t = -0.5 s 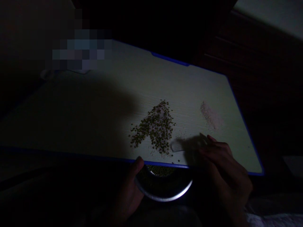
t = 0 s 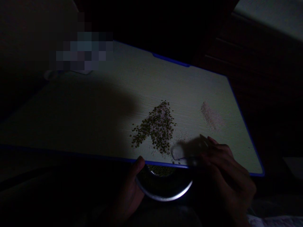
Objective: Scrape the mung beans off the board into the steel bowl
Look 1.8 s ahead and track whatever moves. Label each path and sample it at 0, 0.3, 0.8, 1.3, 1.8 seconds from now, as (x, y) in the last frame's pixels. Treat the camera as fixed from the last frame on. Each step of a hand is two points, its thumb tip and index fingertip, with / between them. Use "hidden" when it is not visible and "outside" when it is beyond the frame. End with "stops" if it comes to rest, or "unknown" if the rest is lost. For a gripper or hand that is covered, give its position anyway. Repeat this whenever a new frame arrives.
clear plastic spoon: (187, 153) (185, 157) (185, 162) (183, 152) (198, 142)
steel bowl: (164, 180) (164, 179) (163, 179) (161, 174) (158, 168)
left hand: (142, 157)/(145, 149) (141, 158)/(144, 147) (144, 155)/(144, 153) (145, 158)/(149, 150) (140, 157)/(142, 142)
right hand: (206, 163)/(203, 159) (201, 168)/(199, 162) (201, 172)/(200, 165) (198, 166)/(195, 159) (213, 153)/(209, 142)

